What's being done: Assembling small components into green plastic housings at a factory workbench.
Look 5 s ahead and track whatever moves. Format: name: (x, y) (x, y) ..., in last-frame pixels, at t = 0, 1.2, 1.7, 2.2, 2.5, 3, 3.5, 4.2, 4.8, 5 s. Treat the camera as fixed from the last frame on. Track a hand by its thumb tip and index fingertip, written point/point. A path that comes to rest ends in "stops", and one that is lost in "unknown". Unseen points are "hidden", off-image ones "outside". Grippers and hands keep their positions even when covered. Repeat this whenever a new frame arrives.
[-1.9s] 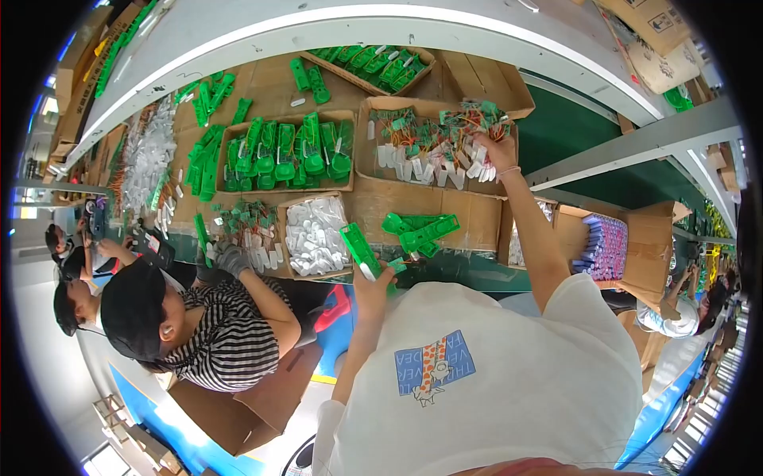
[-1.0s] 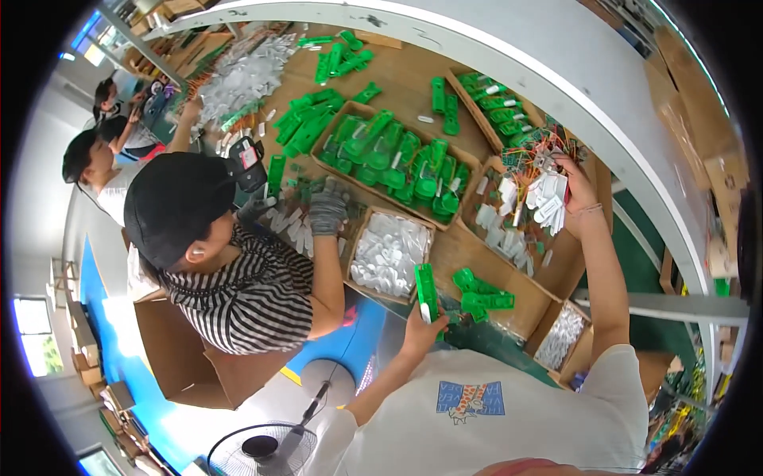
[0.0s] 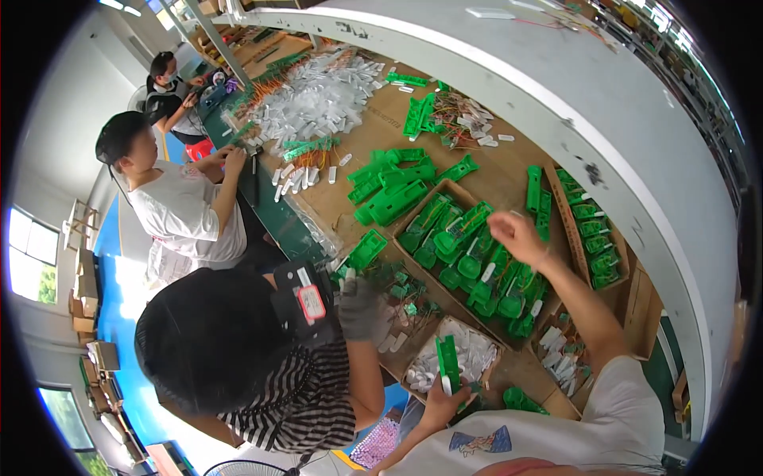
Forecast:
green plastic housing: (448, 365) (592, 467) (599, 462) (588, 449) (591, 452) (591, 456) (590, 455) (589, 452) (577, 446) (565, 449)
small circuit board with wires and white tab: hidden outside outside (577, 470) (577, 471) (576, 474) (575, 473) (577, 468) (576, 464) (573, 471)
left hand: (470, 389)/(459, 373) outside/(593, 465) outside/(600, 455) (573, 467)/(582, 449) (570, 467)/(581, 453) (575, 471)/(586, 461) (574, 471)/(586, 455) (581, 473)/(591, 448) (573, 461)/(575, 439) (560, 464)/(566, 447)
right hand: (493, 233)/(492, 224) outside outside (582, 475)/outside outside/(580, 475) outside outside/(578, 471) (581, 471)/(572, 468) (595, 475)/(586, 467) (630, 458)/(615, 452)

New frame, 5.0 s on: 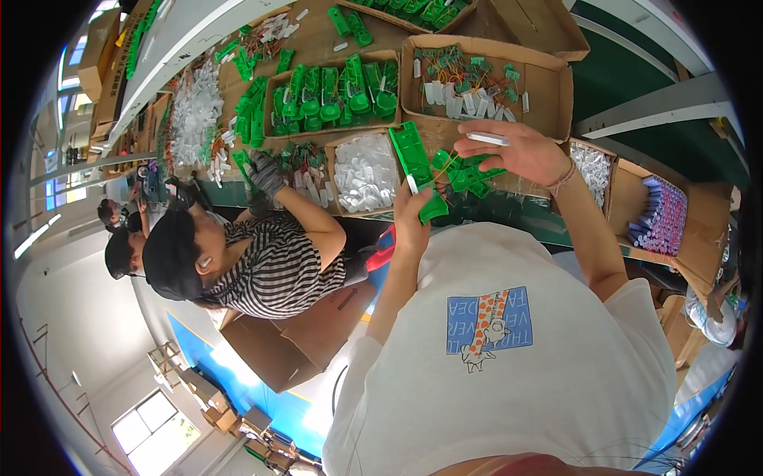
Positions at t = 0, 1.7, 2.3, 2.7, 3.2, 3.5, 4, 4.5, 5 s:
green plastic housing: (360, 30) hidden (338, 173) (362, 228) (346, 211) (353, 188) (376, 181) (377, 168) (393, 154)
small white plastic switch piece: hidden hidden hidden hidden (365, 199) (389, 184) (392, 190) (387, 187) (393, 166)
small circuit board with wires and white tab: hidden hidden hidden hidden hidden hidden hidden (487, 75) (502, 57)
left hand: (428, 190)/(426, 169) (355, 136)/(348, 125) (367, 178)/(376, 173) (378, 222)/(389, 220) (364, 199)/(371, 194) (384, 184)/(380, 175) (371, 180)/(399, 174) (376, 174)/(398, 169) (399, 165)/(409, 159)
right hand: (505, 123)/(468, 131) (351, 37)/(357, 38) (390, 184)/(382, 181) (374, 163)/(370, 163) (377, 198)/(369, 196) (395, 185)/(406, 195) (394, 193)/(408, 199) (433, 124)/(439, 135) (513, 73)/(512, 69)

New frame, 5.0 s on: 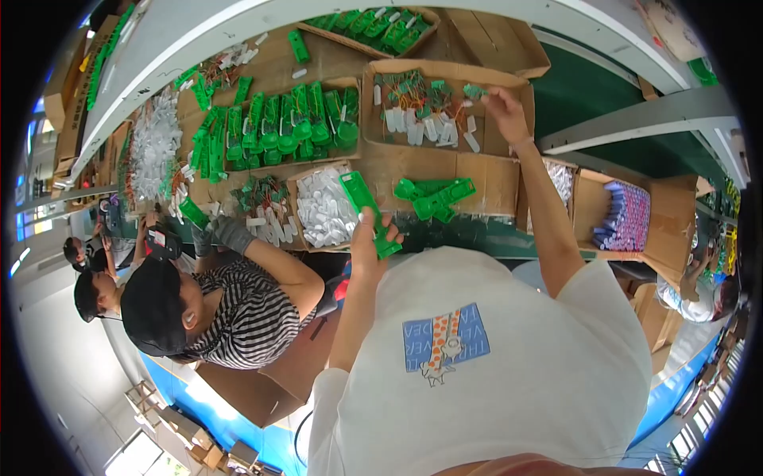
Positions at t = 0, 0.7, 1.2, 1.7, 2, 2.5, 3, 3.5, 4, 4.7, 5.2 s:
green plastic housing: (368, 213) (410, 218) (357, 199) (338, 202) (329, 203) (381, 222) (352, 225) (400, 196) (402, 193) (404, 190) (418, 195)
small white plastic switch piece: (365, 219) (424, 245) (369, 217) (352, 219) (353, 220) (397, 255) (383, 255) (391, 224) (392, 221) (397, 220) (405, 224)
small circuit board with wires and white tab: (473, 92) (447, 215) (416, 191) (393, 193) (380, 200) (414, 217) (412, 224) (415, 232) (414, 229) (420, 226) (426, 231)
small circuit board with wires and white tab: hidden hidden (430, 202) (413, 201) (479, 145) hidden hidden hidden hidden hidden hidden
left hand: (372, 218)/(381, 209) (435, 213)/(408, 199) (409, 198)/(380, 184) (388, 198)/(356, 188) (371, 207)/(343, 199) (408, 227)/(377, 208) (406, 229)/(370, 217) (380, 218)/(406, 198) (387, 222)/(390, 190) (413, 224)/(397, 193) (422, 228)/(421, 199)
right hand: (483, 106)/(482, 102) (453, 211)/(459, 213) (456, 193)/(442, 181) (422, 208)/(425, 191) (492, 140)/(494, 126) (439, 230)/(420, 231) (425, 232)/(437, 235) (426, 237)/(444, 239) (423, 233)/(442, 238) (432, 229)/(446, 233) (434, 238)/(435, 230)

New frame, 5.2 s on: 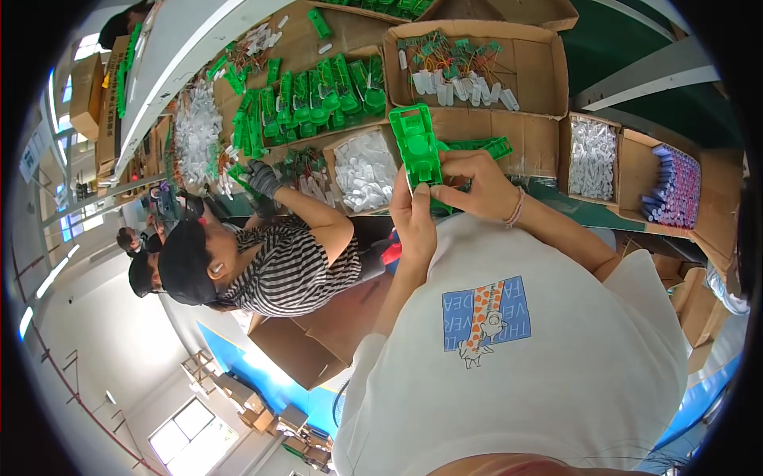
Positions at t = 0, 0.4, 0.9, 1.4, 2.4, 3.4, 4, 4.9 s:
green plastic housing: (418, 152) (421, 154) (430, 157) (445, 181) (462, 177) (470, 184) (463, 171) (452, 170)
small white plastic switch piece: (408, 181) (409, 182) (419, 183) (434, 205) (450, 200) (456, 204) (450, 189) (444, 187)
small circuit board with wires and white tab: (428, 188) (429, 189) (436, 189) (451, 213) (464, 205) (470, 209) (465, 194) (460, 195)
left hand: (424, 185)/(422, 156) (423, 184)/(428, 166) (432, 188)/(436, 163) (448, 210)/(448, 189) (462, 211)/(454, 179) (466, 215)/(458, 184) (448, 185)/(469, 170) (438, 189)/(456, 170)
right hand: (434, 195)/(438, 187) (437, 197)/(439, 189) (444, 200)/(440, 189) (456, 224)/(453, 212) (462, 206)/(463, 199) (467, 211)/(464, 205) (466, 188)/(464, 193) (461, 202)/(459, 190)

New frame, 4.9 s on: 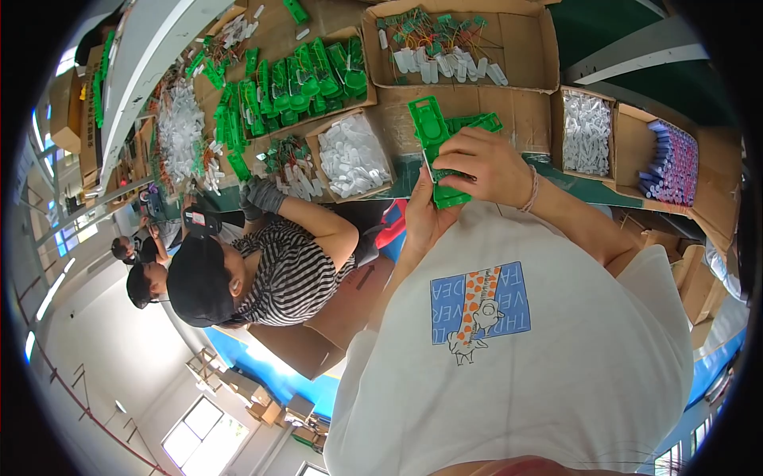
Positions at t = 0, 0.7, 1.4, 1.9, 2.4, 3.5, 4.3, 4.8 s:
green plastic housing: (436, 150) (430, 155) (391, 173) (399, 179) (385, 183) (421, 159) (441, 172) (445, 208)
small white plastic switch piece: (428, 169) (421, 175) (389, 194) hidden hidden (418, 193) (439, 215) (429, 212)
small circuit board with wires and white tab: (446, 177) (437, 180) (404, 193) (414, 200) (405, 205) (435, 191) (453, 209) hidden
green plastic housing: (479, 126) (479, 126) (458, 133) (450, 152) (531, 176) (516, 155) stops
left hand: (422, 171)/(440, 150) (420, 175)/(435, 152) (406, 187)/(402, 172) (408, 215)/(412, 167) (399, 223)/(401, 165) (415, 195)/(422, 162) (459, 216)/(441, 174) (458, 216)/(441, 186)
right hand: (447, 185)/(444, 172) (444, 182)/(439, 171) (465, 145)/(465, 117) (460, 137)/(434, 121) (521, 136)/(532, 111) (435, 197)/(418, 155) (459, 217)/(433, 184) (460, 218)/(421, 190)

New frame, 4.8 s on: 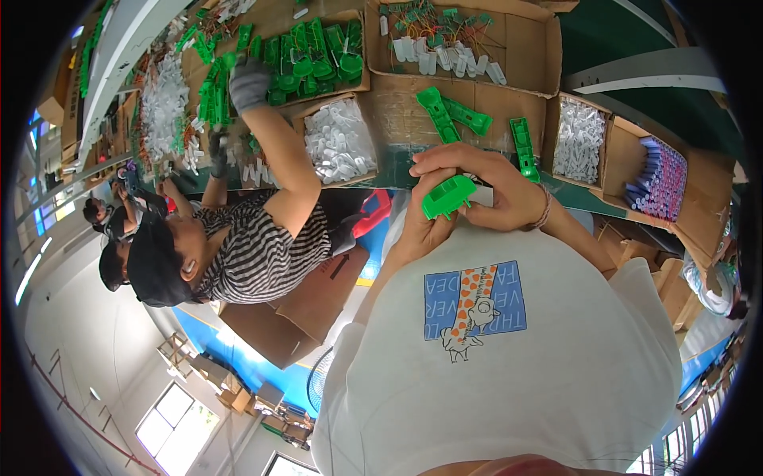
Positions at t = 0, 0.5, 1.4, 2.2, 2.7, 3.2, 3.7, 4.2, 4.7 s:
green plastic housing: (448, 196) (414, 158) (418, 178) (409, 171) (415, 171) (426, 179) (404, 163) (400, 155) (368, 154)
small white plastic switch piece: (428, 199) (417, 194) (416, 209) (415, 204) (420, 206) (423, 211) (413, 196) (396, 177) (368, 179)
small circuit board with wires and white tab: hidden hidden hidden hidden hidden hidden (425, 193) (419, 174) (383, 175)
green plastic housing: (525, 150) (523, 139) (457, 208) (455, 203) (461, 205) (463, 207) (461, 191) (461, 171) (461, 171)
left hand: (457, 207)/(445, 173) (441, 189)/(425, 156) (444, 215)/(427, 177) (446, 209)/(427, 177) (450, 212)/(432, 177) (451, 216)/(436, 181) (447, 201)/(427, 170) (413, 185)/(421, 144) (357, 170)/(387, 145)
right hand: (465, 209)/(427, 175) (522, 151)/(531, 132) (448, 226)/(463, 209) (448, 219)/(464, 208) (453, 223)/(470, 207) (455, 226)/(466, 206) (459, 204)/(469, 192) (478, 145)/(453, 139) (491, 138)/(471, 120)

